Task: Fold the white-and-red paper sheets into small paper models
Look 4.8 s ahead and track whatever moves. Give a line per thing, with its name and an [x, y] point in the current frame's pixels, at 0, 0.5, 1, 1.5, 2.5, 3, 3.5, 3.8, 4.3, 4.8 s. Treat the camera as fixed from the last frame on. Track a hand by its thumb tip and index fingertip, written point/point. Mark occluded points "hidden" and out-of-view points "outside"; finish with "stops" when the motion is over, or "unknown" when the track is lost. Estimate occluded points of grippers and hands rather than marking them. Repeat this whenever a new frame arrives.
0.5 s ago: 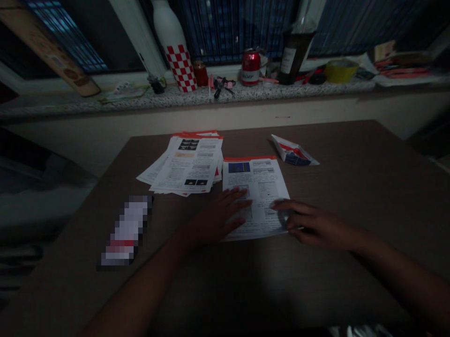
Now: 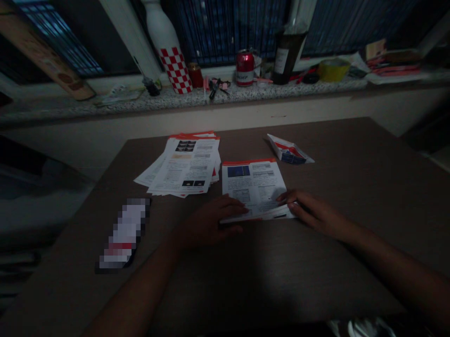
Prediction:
white-and-red sheet with blue picture: [255, 194] [256, 198] [257, 198] [258, 204] [260, 207] stops
left hand: [242, 231]/[249, 212] [238, 213]/[242, 204] [237, 203]/[241, 192] [237, 208]/[241, 193] [236, 205]/[240, 193] [233, 200]/[236, 190] [233, 201]/[233, 193] [233, 197]/[232, 193] stops
right hand: [290, 209]/[282, 207] [291, 206]/[288, 201] [283, 197]/[278, 192] [282, 200]/[277, 195] [279, 196]/[274, 189] [277, 193]/[274, 184] [278, 194]/[278, 187] [277, 192]/[280, 186] stops

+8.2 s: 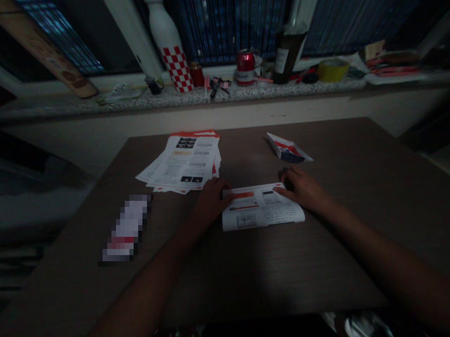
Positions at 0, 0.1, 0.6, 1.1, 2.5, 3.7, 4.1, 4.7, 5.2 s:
left hand: [232, 195]/[231, 192] [232, 195]/[231, 191] [232, 194]/[231, 190] [233, 194]/[234, 189] [255, 209]/[254, 200] [253, 216]/[253, 199] [254, 218]/[253, 197] [256, 224]/[251, 198] [259, 227]/[250, 197]
right hand: [276, 188]/[282, 184] [276, 188]/[282, 184] [276, 188]/[281, 184] [276, 189]/[275, 185] [276, 187]/[275, 188] [269, 217]/[260, 198] [268, 220]/[260, 197] [267, 225]/[261, 197] [267, 225]/[262, 195]

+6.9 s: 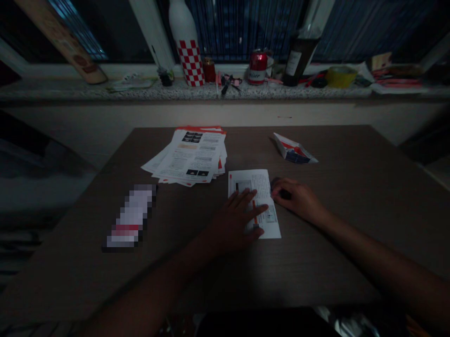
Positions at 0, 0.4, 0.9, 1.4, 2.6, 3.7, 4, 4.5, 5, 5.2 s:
left hand: [260, 233]/[267, 208] [260, 233]/[268, 208] [260, 233]/[268, 208] [260, 227]/[264, 202] [259, 226]/[264, 201] [260, 226]/[265, 201] [260, 226]/[264, 201] [262, 227]/[262, 197] stops
right hand: [273, 196]/[273, 197] [271, 183]/[271, 185] [270, 168]/[269, 170] [267, 177]/[268, 177] [270, 195]/[272, 194] [279, 225]/[279, 223] [280, 230]/[280, 228] [275, 225]/[264, 200] [275, 227]/[265, 201] [277, 223]/[265, 199]

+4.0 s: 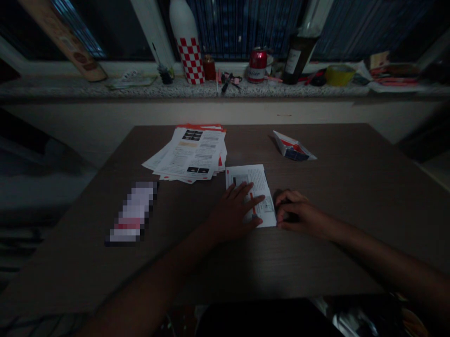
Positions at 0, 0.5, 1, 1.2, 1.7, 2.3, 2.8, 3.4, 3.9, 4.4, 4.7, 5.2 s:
white-and-red sheet with blue picture: [250, 196] [250, 195] [250, 195] [251, 194] [254, 191] [255, 190] [257, 189] [261, 188] [260, 189] [258, 192] [257, 194] [258, 197]
left hand: [259, 223]/[264, 198] [262, 223]/[262, 194] [261, 223]/[262, 193] [261, 223]/[262, 194] [260, 233]/[262, 202] [254, 222]/[260, 204] [243, 211]/[258, 203] [247, 198]/[247, 195] [245, 195]/[244, 193] [244, 196]/[242, 173] [244, 198]/[247, 186] [244, 201]/[249, 189]
right hand: [279, 226]/[279, 224] [274, 221]/[264, 197] [275, 223]/[264, 198] [276, 219]/[265, 195] [277, 215]/[268, 192] [283, 217]/[275, 211] [288, 210]/[280, 205] [284, 198]/[278, 201] [282, 200]/[280, 200] [278, 196]/[277, 193] [278, 198]/[276, 183] [277, 195]/[270, 192]

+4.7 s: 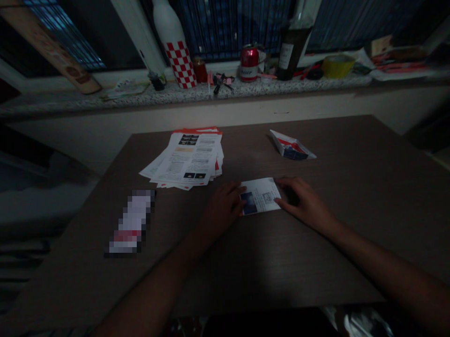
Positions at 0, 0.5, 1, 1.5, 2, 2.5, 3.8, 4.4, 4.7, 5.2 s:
left hand: [244, 202]/[247, 189] [244, 204]/[248, 192] [245, 204]/[248, 192] [243, 201]/[247, 190] [245, 190]/[246, 192] stops
right hand: [278, 200]/[275, 184] [277, 197]/[270, 194] [273, 189]/[271, 182] [272, 187]/[271, 183] stops

